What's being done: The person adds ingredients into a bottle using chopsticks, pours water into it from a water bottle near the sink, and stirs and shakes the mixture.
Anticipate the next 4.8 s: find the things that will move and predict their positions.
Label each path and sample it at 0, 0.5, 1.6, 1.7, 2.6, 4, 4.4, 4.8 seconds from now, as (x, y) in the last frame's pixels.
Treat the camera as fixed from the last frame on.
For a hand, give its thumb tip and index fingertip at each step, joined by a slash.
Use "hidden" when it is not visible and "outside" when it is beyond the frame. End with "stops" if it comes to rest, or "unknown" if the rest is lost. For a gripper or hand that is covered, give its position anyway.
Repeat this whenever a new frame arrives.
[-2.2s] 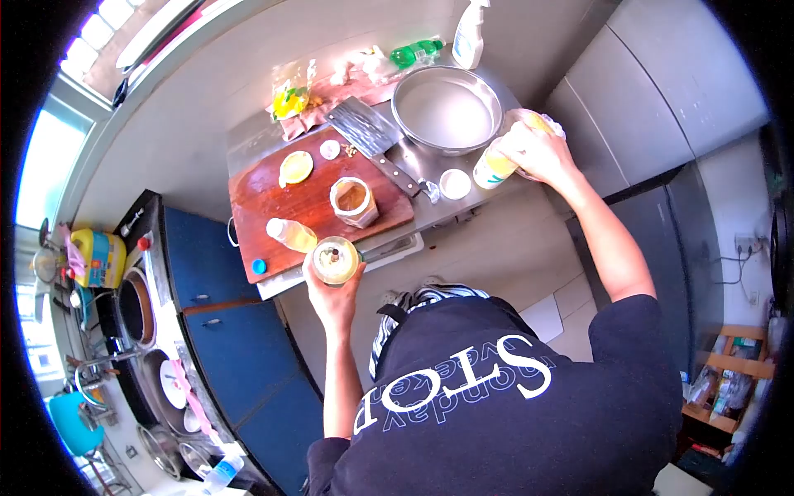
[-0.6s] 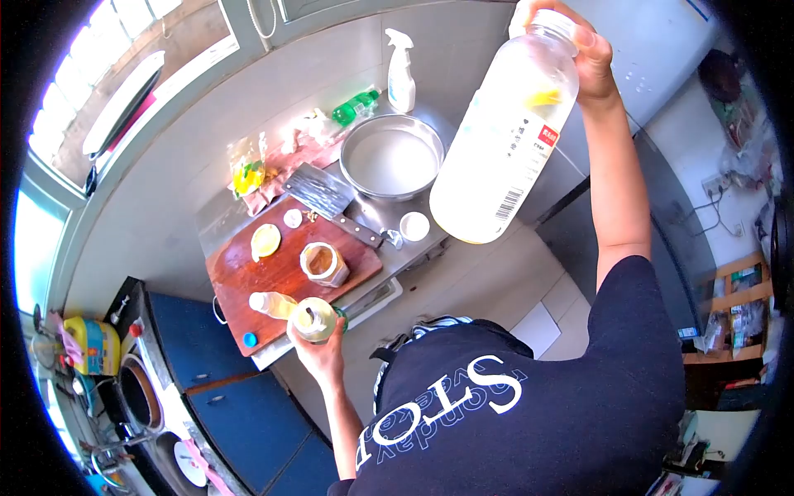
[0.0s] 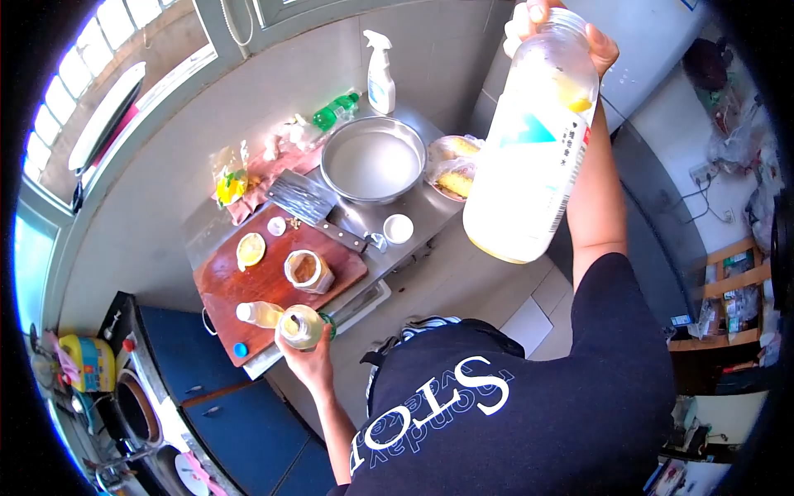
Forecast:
large clear bottle with white label: (533, 143) (567, 155) (426, 196) (425, 197) (463, 133) (526, 151) (464, 143) (453, 148)
right hand: (606, 36)/(530, 16) (614, 42)/(560, 37) (423, 187)/(430, 164) (429, 193)/(424, 169) (493, 60)/(485, 59) (554, 56)/(531, 36) (461, 69)/(480, 75) (449, 82)/(470, 90)

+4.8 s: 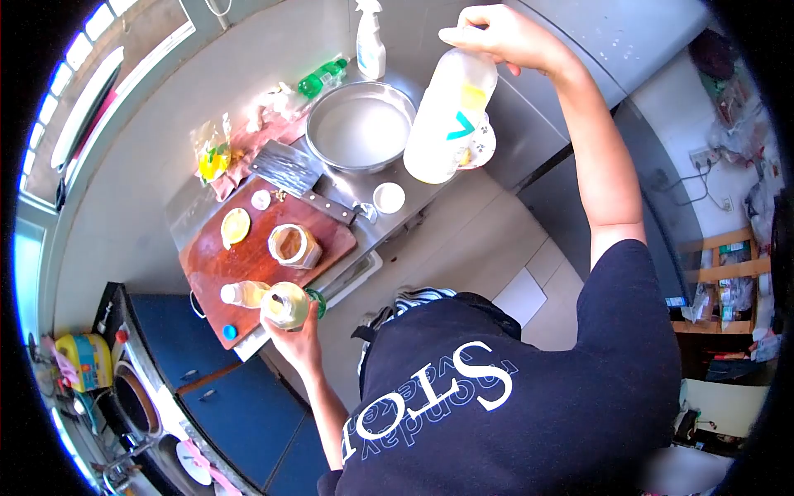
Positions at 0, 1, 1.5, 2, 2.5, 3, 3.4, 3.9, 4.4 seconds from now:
large clear bottle with white label: (449, 112) (424, 164) (430, 153) (425, 116) (426, 139) (430, 140) (439, 140) (462, 144) (462, 140)
right hand: (445, 41)/(468, 50) (436, 159)/(420, 136) (437, 132)/(429, 109) (458, 21)/(448, 26) (458, 36)/(434, 34) (454, 30)/(435, 35) (486, 44)/(450, 30) (522, 54)/(472, 26) (506, 36)/(467, 24)

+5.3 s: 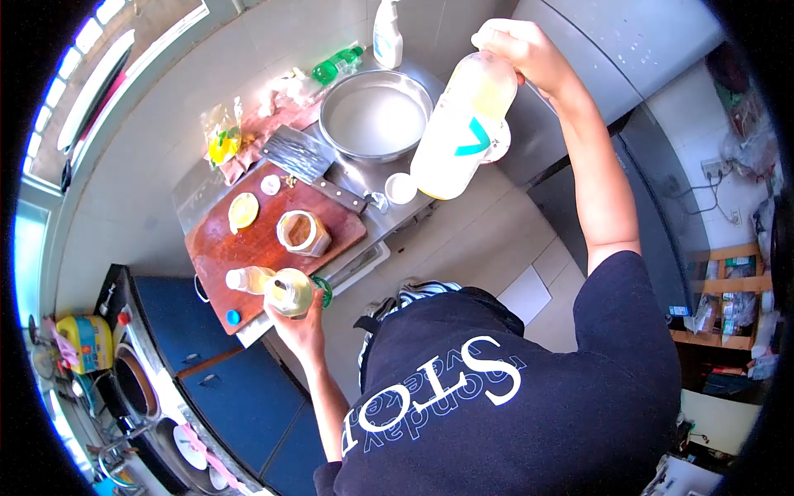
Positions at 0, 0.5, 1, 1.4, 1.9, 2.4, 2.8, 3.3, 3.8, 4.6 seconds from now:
large clear bottle with white label: (464, 123) (454, 133) (434, 161) (436, 160) (446, 144) (487, 134) (474, 132) stops
right hand: (479, 40)/(485, 55) (456, 63)/(475, 76) (424, 145)/(447, 120) (448, 156)/(434, 134) (467, 113)/(452, 90) (524, 43)/(490, 23) (504, 35)/(475, 24) (534, 42)/(475, 21) (530, 34)/(479, 21) (523, 36)/(479, 23)

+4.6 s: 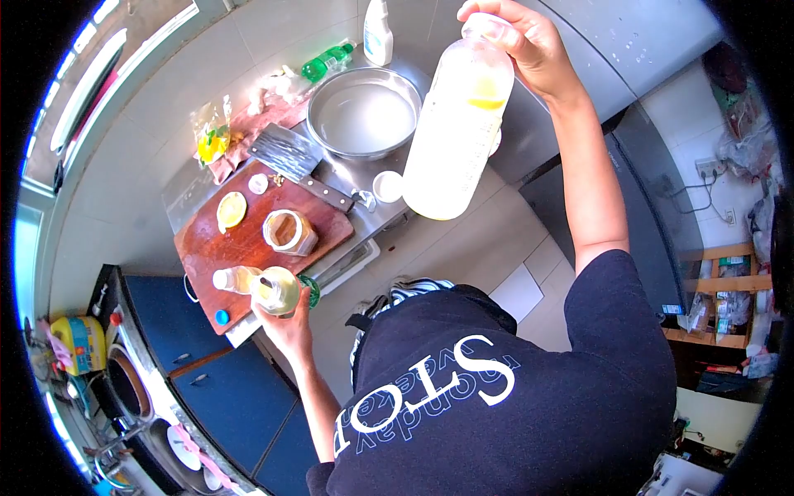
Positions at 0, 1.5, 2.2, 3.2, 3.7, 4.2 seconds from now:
large clear bottle with white label: (458, 124) (294, 249) stops
brown wooden chopstick: (267, 283) (283, 272) (222, 278) (232, 283) (230, 275) (233, 270)
right hand: (508, 30)/(465, 18) (319, 273)/(283, 232) (216, 256)/(211, 240) (230, 276)/(231, 271) (227, 266)/(225, 261) (227, 254)/(228, 253)

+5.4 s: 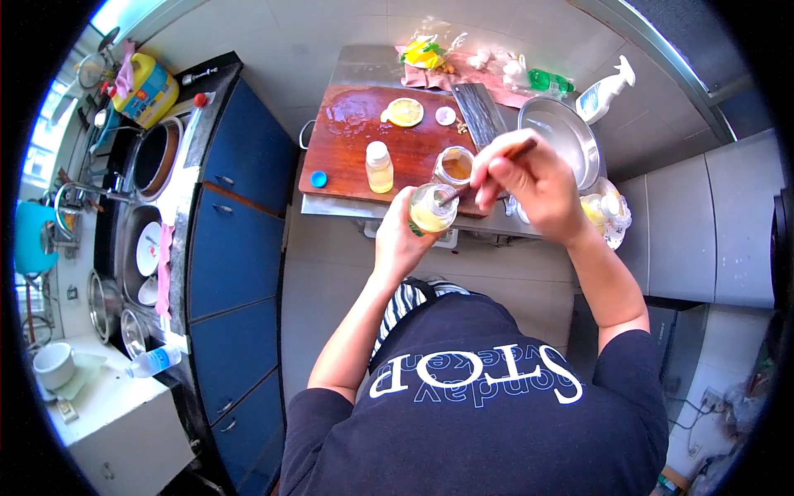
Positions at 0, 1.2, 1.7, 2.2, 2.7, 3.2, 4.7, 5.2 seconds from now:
clear bottle with green label: (432, 210) (438, 211) (437, 210) (437, 210) (435, 211) (425, 213) (431, 212) (410, 222)
brown wooden chopstick: (486, 174) (497, 210) (494, 218) (484, 207) (503, 225) (509, 164) (543, 171) (517, 176)
right hand: (489, 171)/(482, 164) (487, 229)/(490, 208) (479, 232)/(491, 211) (474, 217)/(478, 204) (488, 250)/(515, 229) (547, 127)/(547, 130) (598, 148)/(592, 143) (577, 147)/(574, 138)

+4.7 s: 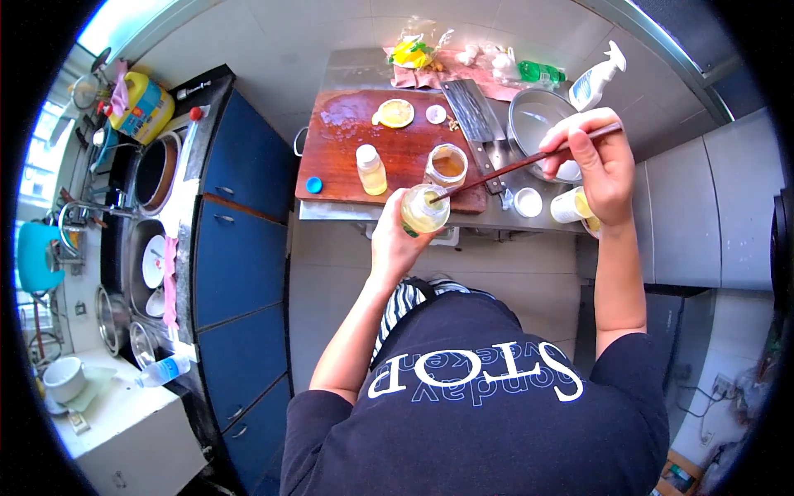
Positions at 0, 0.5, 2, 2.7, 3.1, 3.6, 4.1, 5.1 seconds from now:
clear bottle with green label: (424, 211) (403, 222) (153, 310) (151, 306) (151, 306) (179, 273) (296, 256) (278, 245)
brown wooden chopstick: (526, 162) (499, 169) (149, 258) (155, 275) hidden hidden hidden hidden
left hand: (438, 230)/(404, 191) (426, 235)/(385, 205) (161, 302)/(146, 310) (159, 298)/(144, 308) (159, 298)/(146, 308) (196, 274)/(171, 267) (313, 267)/(276, 236) (302, 259)/(266, 229)
right hand: (580, 134)/(575, 130) (557, 136)/(555, 126) (163, 240)/(163, 240) (156, 274)/(155, 263) (166, 264)/(164, 261) (299, 269)/(296, 261) (520, 218)/(521, 208) (396, 74)/(379, 49)

